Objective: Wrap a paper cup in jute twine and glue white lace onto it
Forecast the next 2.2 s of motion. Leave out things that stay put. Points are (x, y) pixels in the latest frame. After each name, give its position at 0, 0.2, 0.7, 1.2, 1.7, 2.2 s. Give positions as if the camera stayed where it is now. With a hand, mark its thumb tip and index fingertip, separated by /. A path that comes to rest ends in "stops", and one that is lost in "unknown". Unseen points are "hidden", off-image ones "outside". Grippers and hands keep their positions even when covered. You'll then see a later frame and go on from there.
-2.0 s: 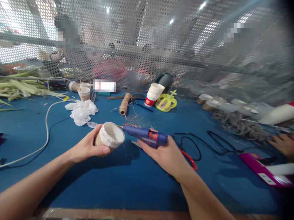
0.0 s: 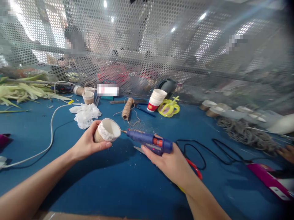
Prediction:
twine-wrapped paper cup with white lace trim: (107, 133) (109, 133) (111, 141) stops
blue hot glue gun: (152, 142) (154, 138) (148, 133) (143, 135) (144, 136) (147, 137)
left hand: (113, 143)/(106, 126) (112, 142)/(110, 127) (98, 141)/(116, 136) (97, 144)/(117, 136) (98, 144)/(117, 136) (103, 140)/(115, 131)
right hand: (143, 146)/(145, 149) (142, 144)/(145, 153) (140, 137)/(140, 145) (138, 139)/(138, 146) (135, 140)/(137, 149) (138, 143)/(149, 156)

